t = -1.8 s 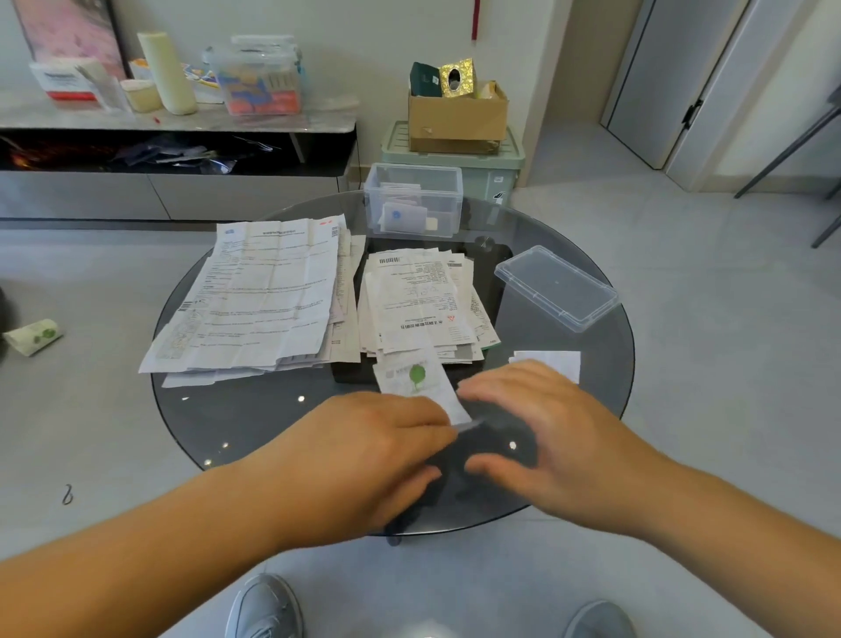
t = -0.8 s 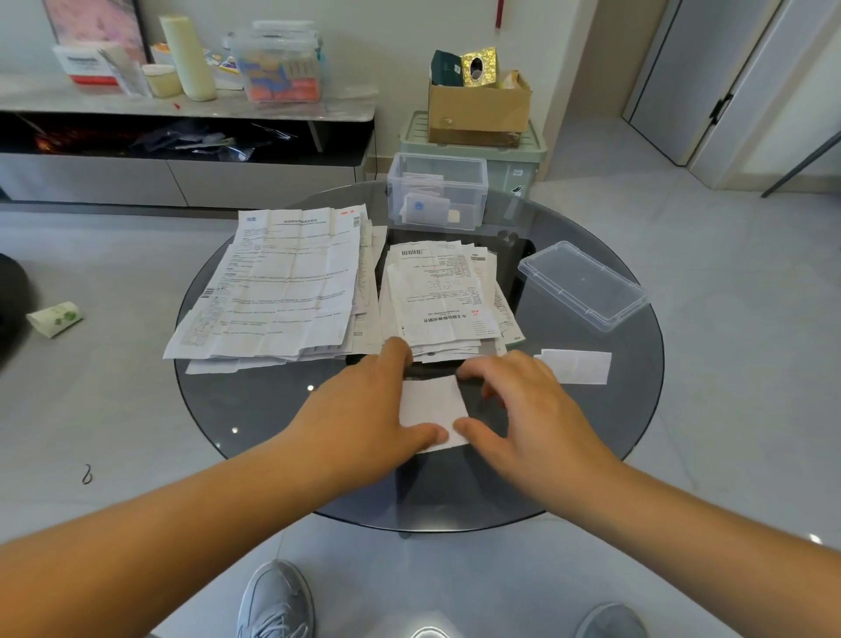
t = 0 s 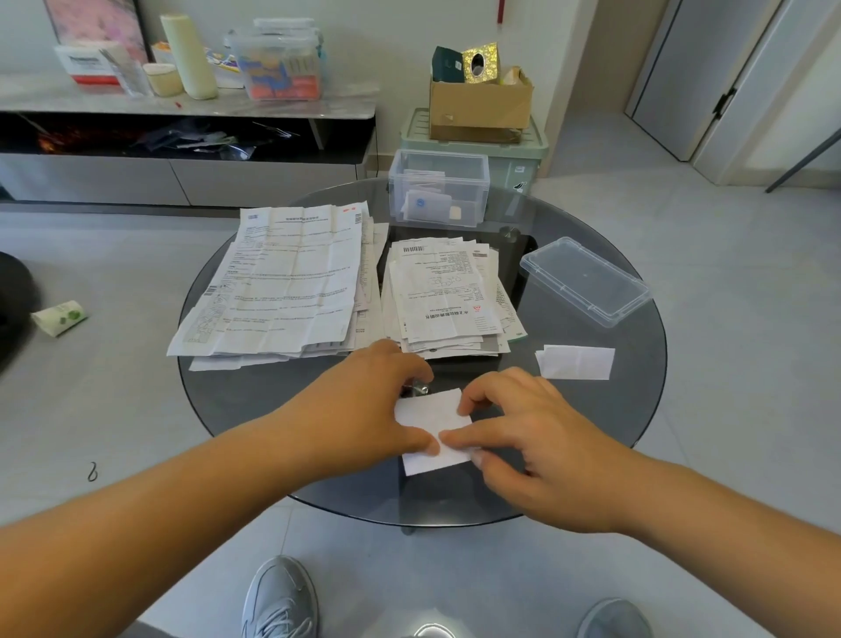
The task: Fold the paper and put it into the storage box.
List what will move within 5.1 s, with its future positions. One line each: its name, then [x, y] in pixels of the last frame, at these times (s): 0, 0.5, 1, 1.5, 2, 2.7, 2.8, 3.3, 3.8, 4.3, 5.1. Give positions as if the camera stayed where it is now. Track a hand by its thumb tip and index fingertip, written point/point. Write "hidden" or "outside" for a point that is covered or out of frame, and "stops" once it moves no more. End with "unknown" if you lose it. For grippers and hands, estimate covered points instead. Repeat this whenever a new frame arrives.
small white paper with green logo: [434, 429] [452, 449] [467, 432] [461, 438] [457, 429] [454, 439] [454, 439] [480, 454] [563, 369] [573, 361] [557, 302]
pre-folded white paper slip: [576, 363] [576, 363] [576, 363] [576, 363] [576, 363] [576, 363] [576, 363] [576, 363] [576, 363] [585, 362] [569, 293]
left hand: [449, 442]/[440, 376] [457, 468]/[422, 434] [464, 395]/[461, 397] [446, 419]/[455, 426] [463, 436]/[429, 425] [452, 460]/[433, 428] [452, 460]/[434, 426] [489, 475]/[467, 438] [571, 394]/[548, 356] [574, 367]/[554, 350] [542, 294]/[546, 294]
right hand: [466, 451]/[432, 434] [460, 426]/[459, 371] [472, 416]/[474, 405] [454, 471]/[457, 437] [462, 435]/[463, 405] [449, 452]/[461, 416] [454, 453]/[462, 417] [472, 454]/[476, 435] [575, 370]/[584, 376] [566, 375]/[571, 351] [552, 302]/[552, 302]

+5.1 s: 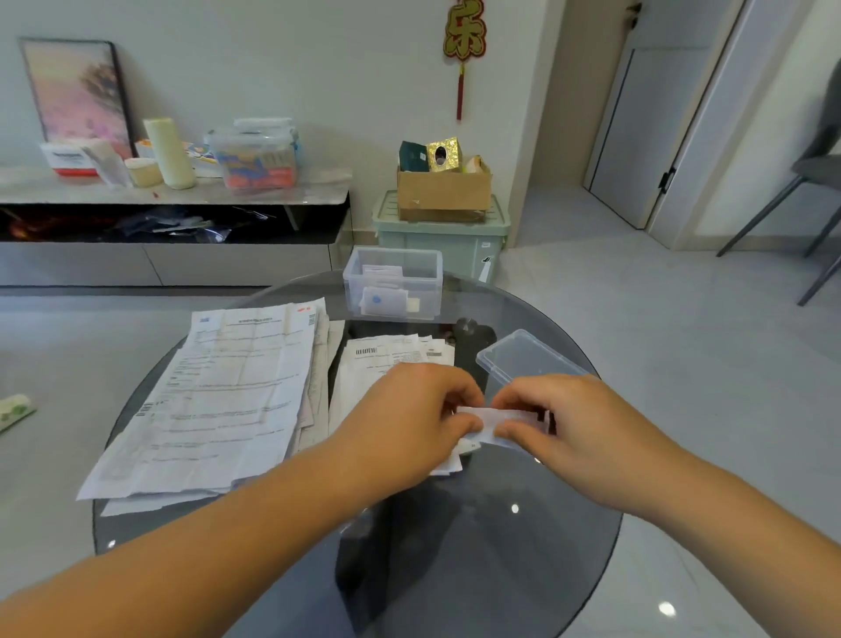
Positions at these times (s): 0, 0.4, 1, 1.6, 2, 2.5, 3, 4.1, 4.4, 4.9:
small white paper with green logo: [497, 425] [406, 255] [386, 256] [385, 255] [387, 257] [392, 249] hidden hidden hidden hidden
pre-folded white paper slip: [499, 429] [401, 250] [381, 253] [381, 252] [382, 254] [388, 246] hidden hidden hidden hidden
printed leaflet with barcode and red logo: [381, 363] [381, 363] [381, 363] [381, 363] [381, 363] [381, 363] [381, 363] [396, 404] [400, 419] [388, 492]
left hand: [482, 415]/[487, 414] [387, 290]/[384, 246] [389, 307]/[389, 280] [387, 308]/[393, 277] [391, 305]/[392, 274] [394, 305]/[395, 278] [392, 303]/[397, 261] [386, 398]/[392, 366] [383, 484]/[398, 431] [381, 551]/[376, 541]
right hand: [491, 426]/[491, 426] [412, 250]/[413, 258] [391, 247]/[394, 248] [395, 245]/[396, 247] [397, 248]/[398, 248] [401, 240]/[404, 242] [396, 252]/[388, 254] [395, 472]/[376, 408] [418, 491]/[401, 454] [421, 531]/[423, 522]

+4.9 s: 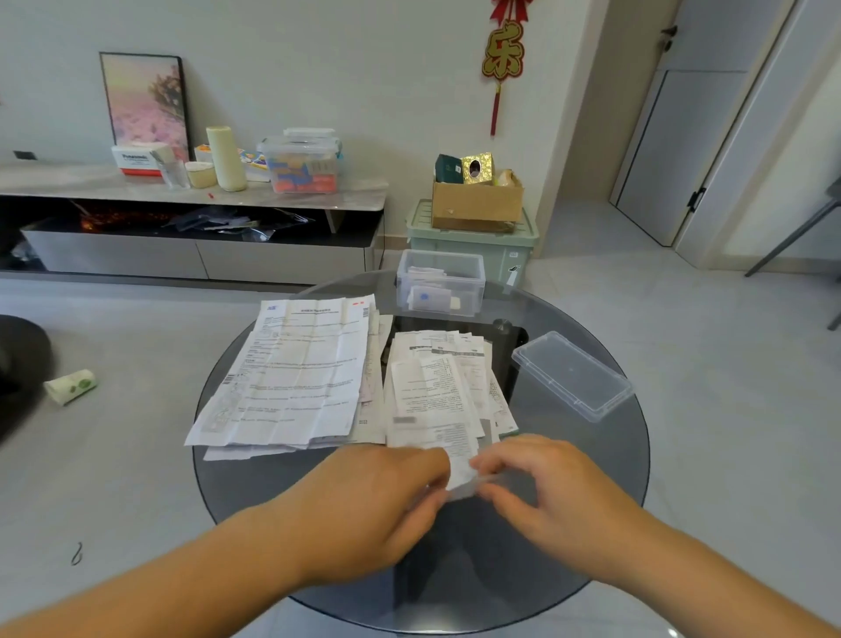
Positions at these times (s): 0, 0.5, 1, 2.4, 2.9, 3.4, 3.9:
printed leaflet with barcode and red logo: [440, 460] [451, 487] [437, 489] [445, 506] [453, 505] [448, 513] [449, 512]
left hand: [448, 494]/[440, 490] [435, 496]/[447, 476] [439, 515]/[419, 448] [426, 496]/[435, 512] [440, 517]/[404, 505] [438, 531]/[401, 502] [453, 534]/[436, 468]
right hand: [476, 487]/[476, 481] [472, 489]/[480, 463] [429, 514]/[449, 425] [434, 626]/[428, 505] [456, 527]/[455, 490] [465, 537]/[467, 460] [465, 540]/[456, 471]

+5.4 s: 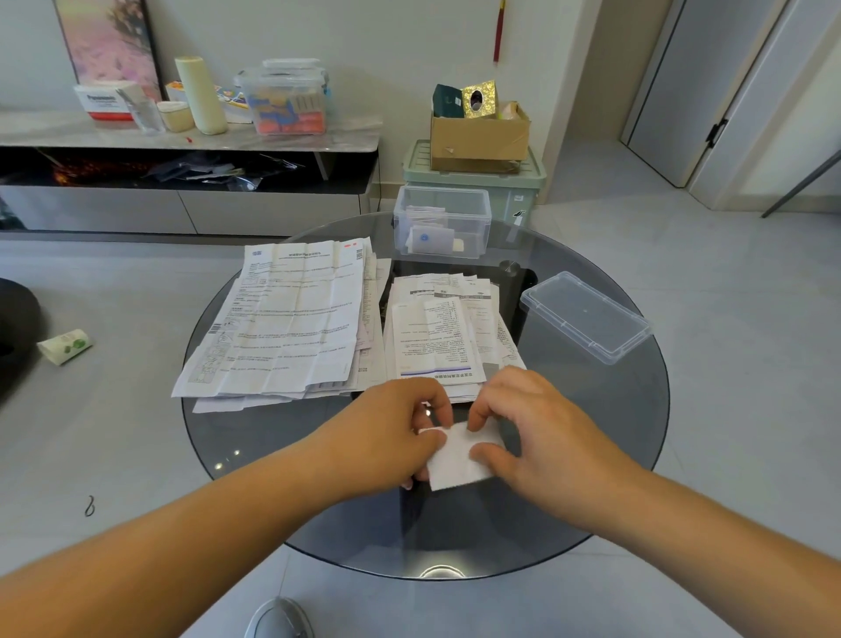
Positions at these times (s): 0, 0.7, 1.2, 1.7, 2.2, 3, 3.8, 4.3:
printed leaflet with barcode and red logo: [461, 455] [461, 452] [462, 449] [460, 472] [458, 400] [436, 191] [435, 194] [438, 203]
left hand: [437, 432]/[451, 428] [456, 455]/[421, 469] [464, 457]/[433, 423] [463, 488]/[450, 451] [465, 398]/[460, 381] [435, 249]/[430, 214] [434, 248]/[437, 217] [435, 246]/[440, 216]
right hand: [466, 451]/[470, 433] [463, 459]/[464, 447] [457, 456]/[464, 418] [460, 492]/[462, 452] [470, 394]/[469, 396] [440, 190]/[448, 188] [441, 193]/[446, 193] [439, 201]/[442, 202]

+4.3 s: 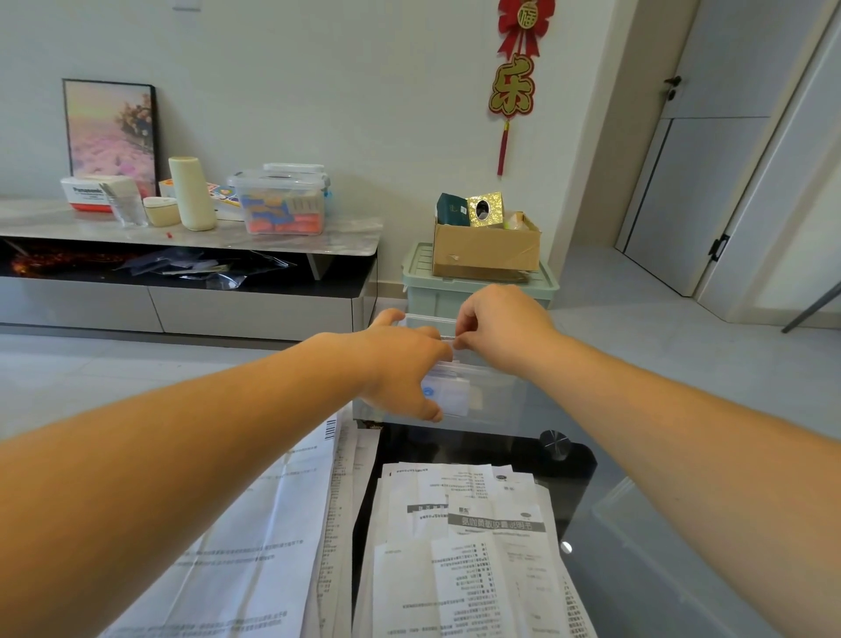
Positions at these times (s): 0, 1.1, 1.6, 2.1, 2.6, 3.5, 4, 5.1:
printed leaflet with blue stripe: [442, 592] [442, 592] outside outside outside outside hidden hidden
left hand: [447, 409]/[453, 359] [453, 411]/[450, 346] outside outside outside outside unknown
right hand: [451, 340]/[457, 343] [512, 376]/[499, 380] outside outside outside outside unknown

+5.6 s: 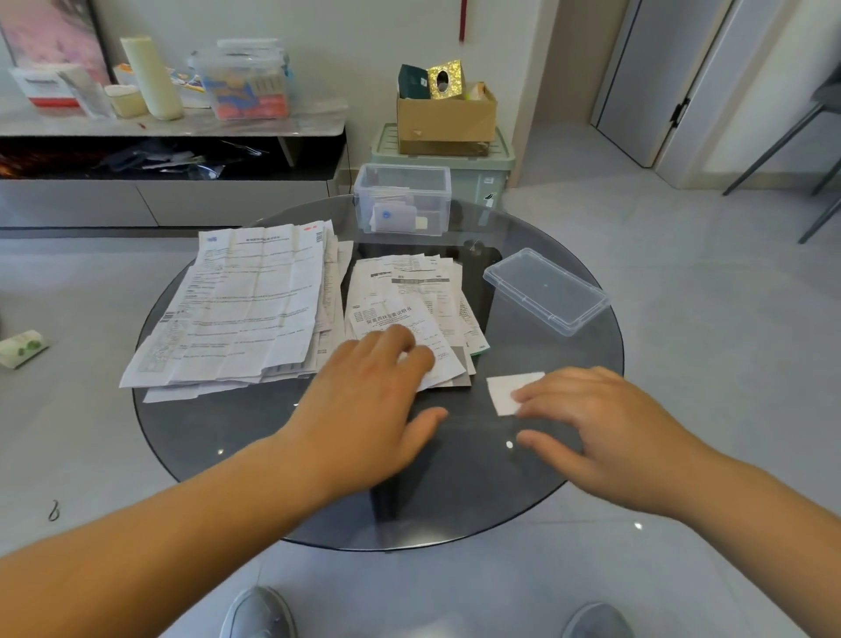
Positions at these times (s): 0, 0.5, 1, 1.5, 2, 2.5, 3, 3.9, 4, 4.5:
printed leaflet with blue stripe: [516, 393] [521, 369] stops
small leaflet with black text: [405, 337] [405, 351] [406, 366] [415, 452] [413, 444] [398, 462] [419, 493] [438, 460] [437, 462] [439, 474]
left hand: [448, 408]/[425, 371] [425, 407]/[416, 370] [419, 439]/[412, 404] [424, 474]/[400, 442] [412, 460]/[384, 419] [415, 501]/[395, 425] [398, 574]/[418, 503] [427, 472]/[397, 457] [435, 482]/[403, 445] [436, 501]/[419, 452]
right hand: [520, 432]/[517, 428] [498, 399]/[490, 383] [457, 434]/[447, 416] [445, 444]/[451, 451] [404, 474]/[419, 400] [415, 490]/[400, 472] [435, 579]/[428, 504] [424, 475]/[440, 415] [417, 481]/[442, 420] [427, 497]/[441, 446]

